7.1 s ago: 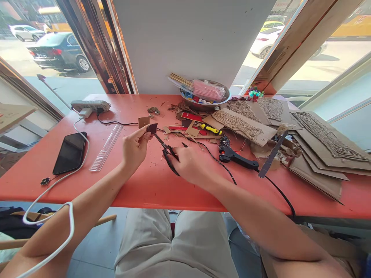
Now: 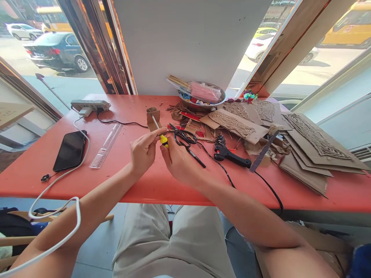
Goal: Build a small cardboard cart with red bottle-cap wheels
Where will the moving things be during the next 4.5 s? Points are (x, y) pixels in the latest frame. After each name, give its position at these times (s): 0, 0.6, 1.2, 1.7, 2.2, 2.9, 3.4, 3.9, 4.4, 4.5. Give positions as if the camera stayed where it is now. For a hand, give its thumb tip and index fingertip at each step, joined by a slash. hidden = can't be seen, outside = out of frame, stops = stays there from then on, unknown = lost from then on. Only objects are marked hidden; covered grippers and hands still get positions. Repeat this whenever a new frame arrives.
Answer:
small folded cardboard piece: (155, 124) (153, 128) (165, 130) (148, 124) (148, 125) (154, 125) (156, 127) (155, 122) (153, 124) (155, 125)
yellow-handled screwdriver: (164, 141) (187, 131) (184, 131) (172, 140) (168, 144) (167, 140) (163, 143) (163, 137) (160, 142) (161, 144)
left hand: (158, 133)/(166, 133) (155, 128)/(147, 127) (158, 131)/(158, 128) (152, 125)/(155, 124) (152, 126)/(158, 123) (162, 131)/(167, 127) (160, 134)/(170, 135) (159, 128)/(166, 131) (156, 131)/(166, 132) (158, 133)/(168, 134)
right hand: (157, 145)/(159, 147) (169, 132)/(180, 139) (167, 136)/(171, 139) (165, 143)/(160, 140) (162, 146)/(159, 148) (161, 142)/(158, 144) (156, 144)/(153, 143) (157, 139)/(154, 138) (153, 144)/(152, 147) (154, 145)/(152, 148)

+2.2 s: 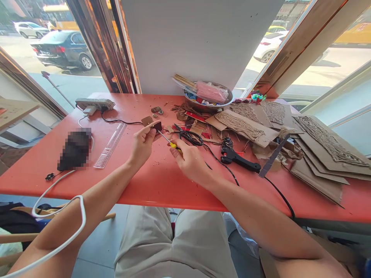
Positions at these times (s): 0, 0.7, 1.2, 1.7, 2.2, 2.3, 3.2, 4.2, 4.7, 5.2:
small folded cardboard piece: (152, 125) (159, 125) (161, 127) (160, 123) (158, 125) (160, 126) (159, 127) (161, 126) (132, 111) (149, 124)
yellow-handled screwdriver: (173, 145) (172, 142) (168, 144) (168, 138) (165, 144) (166, 145) (165, 149) (173, 147) (164, 157) (215, 123)
left hand: (158, 127)/(162, 123) (167, 132)/(172, 128) (166, 135)/(175, 136) (165, 129)/(171, 132) (162, 132)/(171, 133) (164, 134)/(173, 135) (160, 138)/(174, 137) (159, 141)/(172, 139) (138, 116)/(145, 115) (147, 118)/(149, 119)
right hand: (167, 148)/(163, 149) (166, 143)/(163, 145) (161, 145)/(157, 144) (162, 140)/(159, 139) (158, 145)/(157, 149) (159, 147)/(156, 149) (157, 152)/(154, 150) (164, 151)/(172, 156) (159, 158)/(163, 161) (214, 126)/(210, 121)

